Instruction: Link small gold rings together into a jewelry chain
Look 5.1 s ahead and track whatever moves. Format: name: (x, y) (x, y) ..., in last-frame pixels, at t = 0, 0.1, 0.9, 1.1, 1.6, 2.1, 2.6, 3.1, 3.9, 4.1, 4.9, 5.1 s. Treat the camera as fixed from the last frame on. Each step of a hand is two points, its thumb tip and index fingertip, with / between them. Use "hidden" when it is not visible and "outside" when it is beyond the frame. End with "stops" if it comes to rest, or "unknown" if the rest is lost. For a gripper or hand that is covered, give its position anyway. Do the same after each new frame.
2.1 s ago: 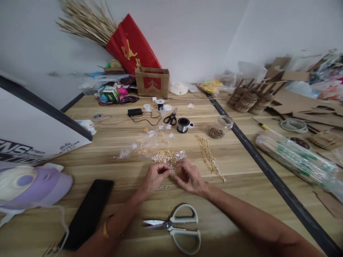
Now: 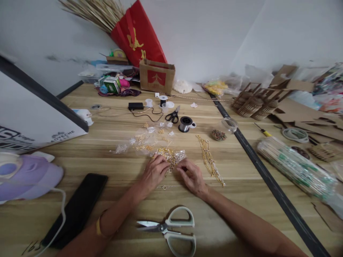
small gold ring: hidden hidden hidden hidden hidden (167, 164) (169, 164) (170, 166) (172, 168) stops
right hand: (179, 169)/(177, 170) (179, 168)/(178, 170) (178, 167)/(178, 170) (178, 167)/(178, 170) (178, 168)/(178, 171) (178, 169)/(178, 171) (178, 169)/(177, 172) (177, 173)/(178, 176) stops

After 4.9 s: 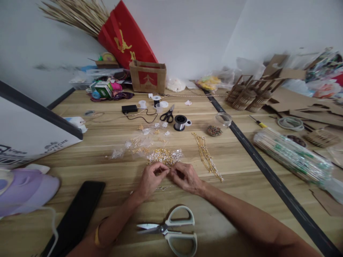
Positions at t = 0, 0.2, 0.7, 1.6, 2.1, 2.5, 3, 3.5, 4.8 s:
right hand: (173, 174)/(173, 177) (173, 175)/(173, 177) (173, 175)/(173, 178) (171, 172)/(172, 174) (172, 171)/(170, 172) (171, 171)/(169, 171) (171, 172)/(167, 170) (172, 172)/(171, 174) (170, 172)/(167, 169)

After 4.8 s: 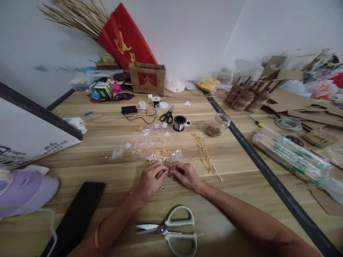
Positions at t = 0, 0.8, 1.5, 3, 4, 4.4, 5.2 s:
left hand: (167, 170)/(168, 173) (166, 169)/(167, 171) (165, 165)/(163, 166) (166, 168)/(166, 171) (167, 170)/(167, 173) (166, 170)/(166, 174) (155, 157)/(158, 157)

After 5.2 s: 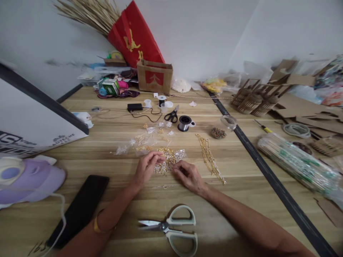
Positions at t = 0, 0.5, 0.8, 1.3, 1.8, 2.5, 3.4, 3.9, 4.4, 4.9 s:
short piece of gold ring chain: (173, 169) (172, 168) (172, 169) (172, 169) (172, 169) (172, 169) (174, 166) (176, 162) (181, 159) (180, 159)
left hand: (160, 155)/(163, 155) (159, 156)/(164, 155) (161, 158)/(166, 157) (161, 162)/(164, 162) (161, 165)/(162, 169) (159, 165)/(162, 167) (158, 165)/(159, 170) (159, 167)/(161, 168) (158, 167)/(159, 170) (157, 166)/(159, 167)
right hand: (175, 170)/(174, 173) (175, 170)/(174, 173) (175, 170)/(173, 173) (174, 170)/(174, 173) (175, 170)/(174, 173) (174, 170)/(174, 173) (176, 168)/(176, 171) (177, 163)/(179, 166) (181, 158)/(183, 161) (180, 158)/(182, 162)

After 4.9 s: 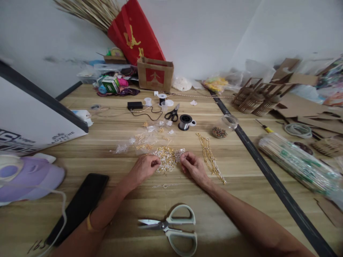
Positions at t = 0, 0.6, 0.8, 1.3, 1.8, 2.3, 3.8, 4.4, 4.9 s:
left hand: (157, 165)/(159, 166) (157, 165)/(160, 166) (158, 165)/(160, 165) (162, 166)/(162, 166) (162, 166)/(161, 164) (147, 153)/(148, 153) (159, 165)/(160, 166) (152, 165)/(156, 167) (158, 160)/(159, 163)

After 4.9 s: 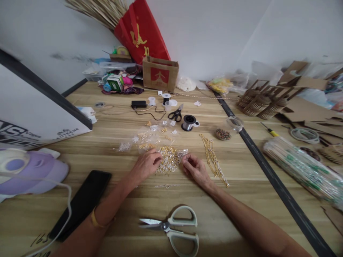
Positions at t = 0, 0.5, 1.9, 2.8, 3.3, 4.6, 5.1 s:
left hand: (161, 159)/(162, 163) (164, 159)/(164, 162) (162, 157)/(162, 160) (160, 159)/(160, 162) (163, 159)/(160, 160) (164, 165)/(165, 164) (164, 169)/(166, 168)

